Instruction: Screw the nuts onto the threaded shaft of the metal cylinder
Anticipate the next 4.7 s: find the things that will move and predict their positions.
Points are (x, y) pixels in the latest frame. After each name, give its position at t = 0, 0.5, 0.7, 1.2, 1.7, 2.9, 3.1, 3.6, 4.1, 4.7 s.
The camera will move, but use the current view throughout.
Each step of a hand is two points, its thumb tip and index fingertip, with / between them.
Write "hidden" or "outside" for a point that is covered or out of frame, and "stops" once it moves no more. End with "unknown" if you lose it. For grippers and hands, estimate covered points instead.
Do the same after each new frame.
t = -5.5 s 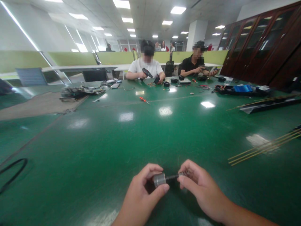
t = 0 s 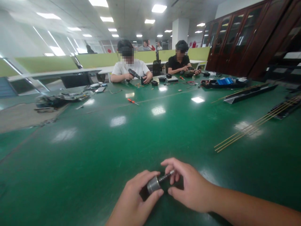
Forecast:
left hand: (161, 191)/(162, 179) (164, 193)/(164, 187) (164, 193)/(164, 185) (164, 193)/(165, 184) (163, 192)/(165, 182) stops
right hand: (173, 193)/(162, 169) (168, 190)/(162, 185) (168, 189)/(165, 186) (169, 189)/(166, 186) (168, 189)/(167, 186) (169, 188)/(168, 185) (169, 188)/(169, 185) (168, 188)/(169, 186) (169, 187)/(170, 186) (168, 185)/(171, 185)

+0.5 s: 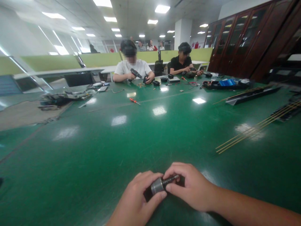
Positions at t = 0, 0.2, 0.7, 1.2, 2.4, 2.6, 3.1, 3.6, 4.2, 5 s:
right hand: (169, 190)/(163, 185) (169, 189)/(166, 185) (169, 189)/(167, 186) (169, 188)/(168, 185) (170, 188)/(169, 185) (170, 188)/(170, 185) (169, 188)/(169, 185) (169, 187)/(171, 185) (169, 185)/(172, 185) (170, 184)/(173, 184)

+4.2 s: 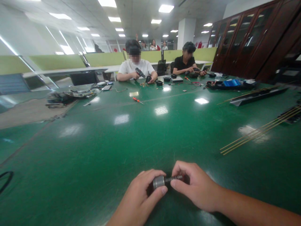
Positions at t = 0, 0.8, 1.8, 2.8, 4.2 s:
right hand: (172, 184)/(176, 184) (173, 183)/(176, 183) (175, 181)/(178, 181) (175, 176)/(179, 175) (172, 183)/(174, 181)

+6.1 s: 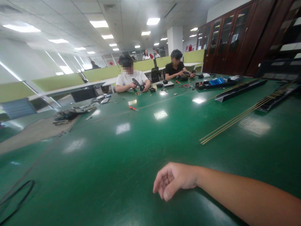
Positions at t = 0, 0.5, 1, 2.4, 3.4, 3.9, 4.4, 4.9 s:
metal cylinder with threaded shaft: hidden hidden (129, 188) (155, 168) stops
right hand: (166, 204)/(155, 194) (166, 204)/(155, 194) (163, 187)/(153, 173) (163, 170)/(159, 167) stops

